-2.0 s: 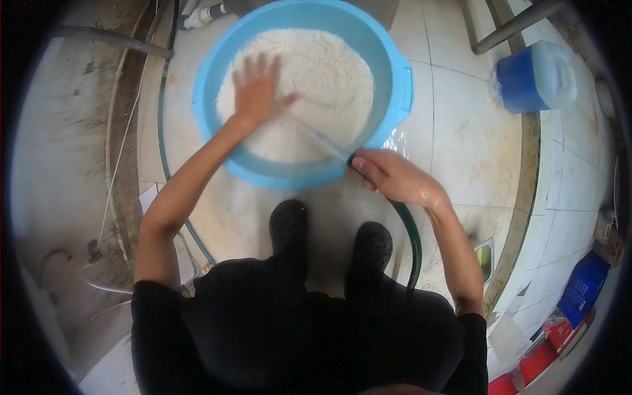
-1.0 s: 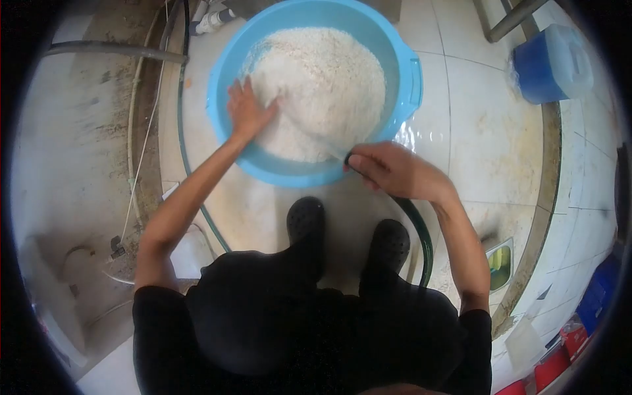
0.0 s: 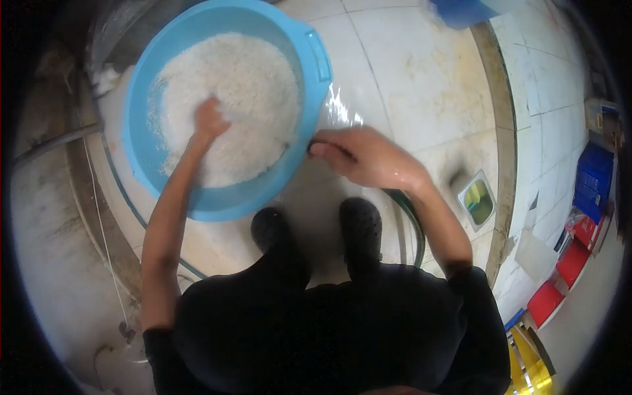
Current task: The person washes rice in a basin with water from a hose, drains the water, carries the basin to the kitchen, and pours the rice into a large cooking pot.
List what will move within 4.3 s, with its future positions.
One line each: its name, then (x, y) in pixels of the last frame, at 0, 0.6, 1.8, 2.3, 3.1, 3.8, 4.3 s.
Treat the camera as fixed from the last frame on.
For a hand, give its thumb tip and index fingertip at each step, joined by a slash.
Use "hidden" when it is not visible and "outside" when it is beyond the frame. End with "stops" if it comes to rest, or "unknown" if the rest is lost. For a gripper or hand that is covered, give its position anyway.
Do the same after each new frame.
dark green water hose: (405, 205) (421, 226) (351, 168) (353, 164) (358, 164) (362, 161) (363, 162)
left hand: (229, 120)/(217, 103) (264, 168)/(257, 108) (214, 47)/(215, 42) (258, 113)/(247, 81) (257, 143)/(256, 91) (231, 174)/(225, 125) (219, 88)/(210, 76)
right hand: (322, 149)/(316, 149) (329, 159)/(327, 162) (296, 121)/(302, 134) (301, 119)/(302, 134) (296, 123)/(298, 139) stops

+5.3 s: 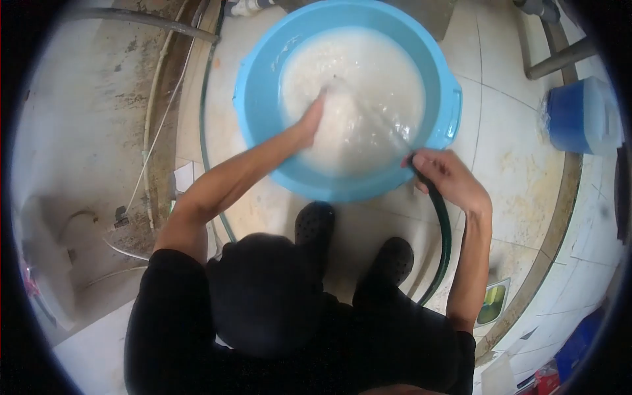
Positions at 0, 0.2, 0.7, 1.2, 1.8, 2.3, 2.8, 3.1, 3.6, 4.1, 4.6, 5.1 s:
dark green water hose: (443, 219) (442, 217) (445, 220) (439, 218) (435, 218) (436, 218) (430, 218) (436, 222) (433, 218) (438, 221) (439, 212) (440, 219)
left hand: (333, 91)/(347, 103) (362, 111)/(359, 104) (320, 64)/(322, 37) (340, 82)/(334, 62) (366, 139)/(386, 106) (361, 82)/(372, 68) (408, 132)/(405, 119) (357, 156)/(373, 144) (353, 104)/(357, 83) (342, 101)/(330, 73) (322, 81)/(335, 91) (326, 60)/(323, 44)

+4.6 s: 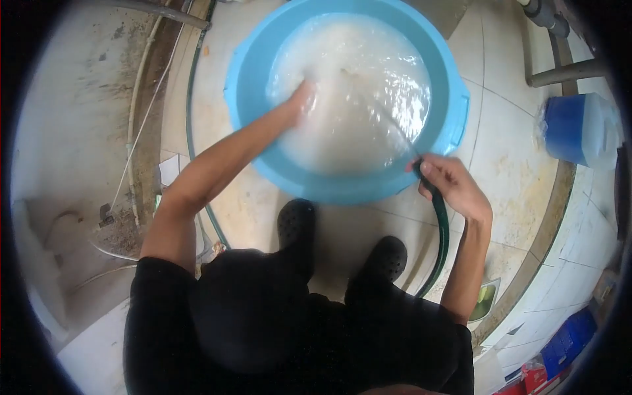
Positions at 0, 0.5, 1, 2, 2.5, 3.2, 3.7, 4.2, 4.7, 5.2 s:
dark green water hose: (442, 221) (444, 230) (438, 216) (450, 237) (451, 256) (452, 266) (474, 264) (478, 245) (470, 245) (471, 248)
left hand: (321, 74)/(332, 84) (327, 53)/(325, 36) (349, 45)/(350, 42) (379, 86)/(371, 70) (425, 98)/(407, 80) (340, 117)/(340, 89) (348, 114)/(336, 82) (300, 68)/(317, 76) (356, 132)/(362, 98) (365, 81)/(364, 62)
right hand: (422, 163)/(411, 174) (423, 164)/(412, 175) (421, 162)/(410, 172) (441, 168)/(429, 180) (446, 184)/(434, 197) (444, 197)/(431, 209) (476, 196)/(461, 205) (487, 178)/(476, 185) (476, 194)/(487, 184) (458, 205)/(466, 197)

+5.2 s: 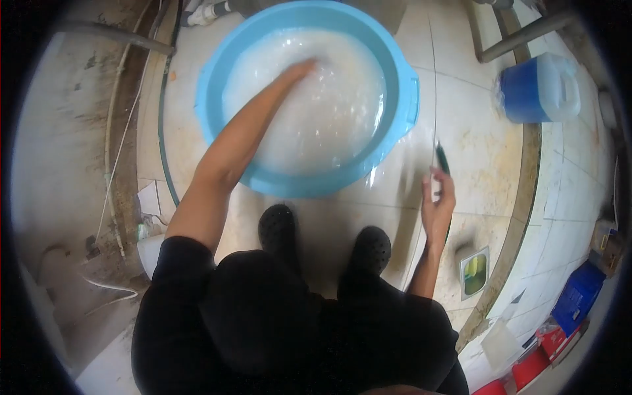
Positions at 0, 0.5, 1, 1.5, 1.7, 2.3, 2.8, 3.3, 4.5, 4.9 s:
light blue plastic basin: (306, 99) (306, 99) (306, 99) (305, 96) (301, 99) (297, 114) (294, 112) (291, 112) (284, 109) (279, 109)
left hand: (323, 85)/(321, 67) (322, 72)/(320, 49) (284, 75)/(283, 63) (212, 120)/(207, 124) (205, 119)/(206, 122) (196, 127)/(208, 130) (198, 128)/(210, 129) (197, 125)/(201, 117) (194, 116)/(198, 109) (194, 111)/(200, 106)
right hand: (427, 179)/(434, 171) (418, 181)/(419, 172) (413, 167)/(415, 160) (392, 79)/(395, 77) (393, 83)/(396, 83) (403, 78)/(394, 79) (392, 64)/(380, 68) (387, 52)/(372, 56) (358, 55)/(345, 64) (336, 51)/(329, 63)

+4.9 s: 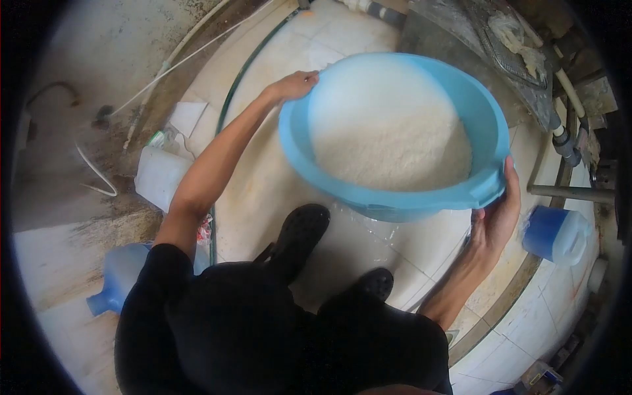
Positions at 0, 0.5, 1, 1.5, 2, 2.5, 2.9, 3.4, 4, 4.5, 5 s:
light blue plastic basin: (394, 135) (396, 134) (397, 141) (401, 153) (400, 148) (397, 151) (397, 151) (397, 151) (399, 151) (398, 149) (398, 145)
left hand: (316, 77)/(318, 76) (320, 74)/(324, 74) (321, 81)/(326, 81) (330, 85)/(334, 86) (333, 82)/(332, 85) (331, 83)/(329, 86) (330, 83)/(328, 85) (331, 82)/(329, 84) stops
right hand: (512, 159)/(495, 156) (509, 159)/(496, 156) (503, 173)/(495, 167) (502, 191)/(498, 179) (504, 174)/(501, 160) (509, 170)/(502, 166) (509, 170)/(500, 167) (508, 173)/(503, 168) (503, 177)/(499, 170) (503, 174)/(499, 168) (501, 163)/(498, 154)

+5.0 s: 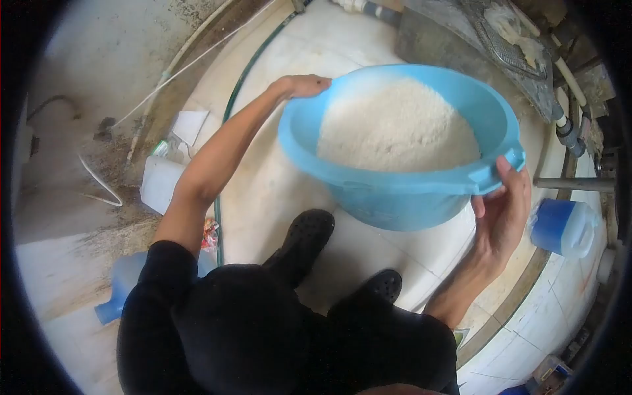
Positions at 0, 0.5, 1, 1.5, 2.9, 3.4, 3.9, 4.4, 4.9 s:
light blue plastic basin: (400, 144) (401, 143) (395, 139) (392, 131) (393, 132) (410, 151) stops
dark green water hose: (451, 262) (451, 262) (451, 262) (451, 262) (451, 262) (451, 262) (489, 275) (484, 292) (480, 286)
left hand: (331, 84)/(333, 87) (333, 83)/(335, 86) (338, 83)/(340, 84) (337, 79)/(339, 82) (336, 81)/(337, 84) (344, 83)/(341, 68) (354, 93)/(353, 65) (420, 155)/(428, 134) (435, 141)/(446, 118)
right hand: (503, 157)/(500, 148) (507, 149)/(498, 140) (503, 150)/(496, 147) (506, 148)/(498, 138) (509, 129)/(494, 121) (472, 223)/(467, 219) (473, 256)/(475, 258) (471, 275)/(473, 269) (453, 272)/(458, 259)

